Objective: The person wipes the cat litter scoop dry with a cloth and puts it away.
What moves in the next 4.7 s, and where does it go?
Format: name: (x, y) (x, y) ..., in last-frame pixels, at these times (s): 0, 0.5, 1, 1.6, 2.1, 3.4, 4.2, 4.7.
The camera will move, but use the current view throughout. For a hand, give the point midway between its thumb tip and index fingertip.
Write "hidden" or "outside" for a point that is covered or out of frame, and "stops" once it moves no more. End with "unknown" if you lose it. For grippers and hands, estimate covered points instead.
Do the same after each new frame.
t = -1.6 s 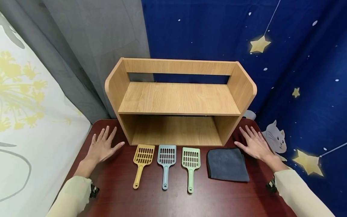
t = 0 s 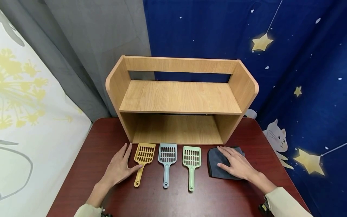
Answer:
yellow litter scoop: (144, 158) (144, 158) (144, 158) (144, 157) (142, 156) (167, 147) (184, 150) (187, 152)
dark gray cloth: (227, 163) (227, 163) (227, 163) (229, 165) (228, 161) (219, 152) (208, 139) (198, 137)
left hand: (133, 155) (136, 160) (137, 162) (134, 163) (131, 164) (155, 150) (170, 151) (174, 151)
right hand: (215, 156) (211, 155) (209, 155) (214, 151) (219, 143) (220, 139) (205, 130) (194, 132)

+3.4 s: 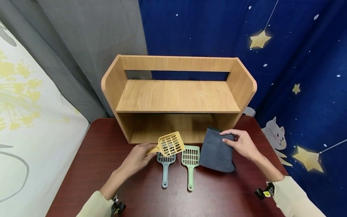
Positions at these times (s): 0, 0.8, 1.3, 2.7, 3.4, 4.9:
yellow litter scoop: (165, 146) (183, 150) (186, 151) (184, 150) (177, 145) (181, 140)
dark gray cloth: (217, 151) (206, 138) (196, 136) (195, 135) (208, 140) (202, 148)
left hand: (153, 150) (169, 151) (173, 151) (171, 150) (164, 147) (172, 142)
right hand: (219, 138) (203, 130) (192, 132) (192, 134) (203, 127) (188, 134)

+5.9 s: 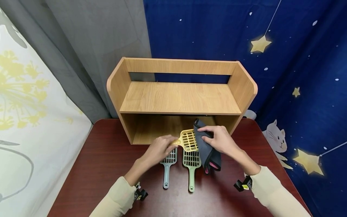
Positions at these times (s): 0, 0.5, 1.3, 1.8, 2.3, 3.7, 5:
yellow litter scoop: (185, 141) (183, 140) (191, 141) (184, 140) (187, 140) (176, 138) (181, 135)
dark gray cloth: (207, 148) (211, 143) (194, 138) (205, 138) (202, 137) (210, 139) (187, 152)
left hand: (174, 143) (169, 143) (176, 144) (169, 143) (172, 143) (163, 142) (171, 140)
right hand: (197, 135) (209, 131) (196, 127) (204, 124) (202, 122) (212, 129) (188, 142)

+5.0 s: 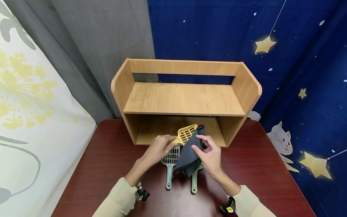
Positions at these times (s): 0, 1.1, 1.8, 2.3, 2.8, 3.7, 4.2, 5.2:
yellow litter scoop: (184, 136) (182, 134) (180, 131) (178, 127) (167, 107) (154, 92) (159, 89) (160, 90)
dark gray cloth: (190, 153) (192, 149) (205, 149) (212, 152) (213, 154) stops
left hand: (174, 141) (173, 139) (166, 137) (163, 131) (153, 111) (146, 100) (155, 97) (164, 103)
right hand: (191, 142) (191, 141) (207, 138) (212, 142) (214, 144) stops

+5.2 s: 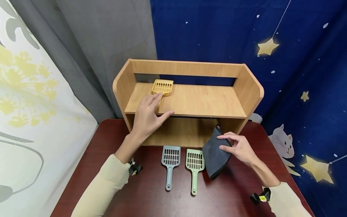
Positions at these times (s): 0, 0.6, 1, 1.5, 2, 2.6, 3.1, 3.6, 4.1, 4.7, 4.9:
light blue litter scoop: (171, 161) (171, 161) (171, 161) (171, 161) (171, 161) (171, 161) (169, 161) (168, 161) (168, 156) (180, 156) (183, 158)
dark gray cloth: (216, 154) (218, 154) (217, 153) (215, 155) (215, 156) (216, 157) (216, 157) (215, 157) (215, 155) (213, 153) (211, 147)
left hand: (165, 103) (171, 137) (169, 150) (166, 159) (167, 161) (163, 162) (160, 165) (158, 165) (157, 160) (168, 159) (171, 159)

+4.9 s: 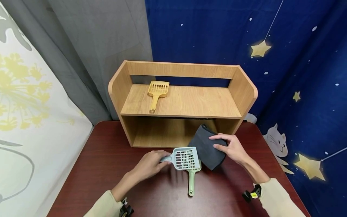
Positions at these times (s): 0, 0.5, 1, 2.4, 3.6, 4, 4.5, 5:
light blue litter scoop: (180, 159) (189, 162) (190, 163) (183, 153) (186, 150) stops
dark gray cloth: (208, 147) (199, 146) (195, 145) (210, 145) (203, 154) (203, 155) (204, 156) (211, 150)
left hand: (168, 160) (177, 162) (178, 162) (171, 154) (178, 150) (179, 150) (178, 151) (175, 150)
right hand: (208, 142) (199, 141) (194, 142) (209, 137) (190, 145) (187, 143) (190, 145) (204, 137)

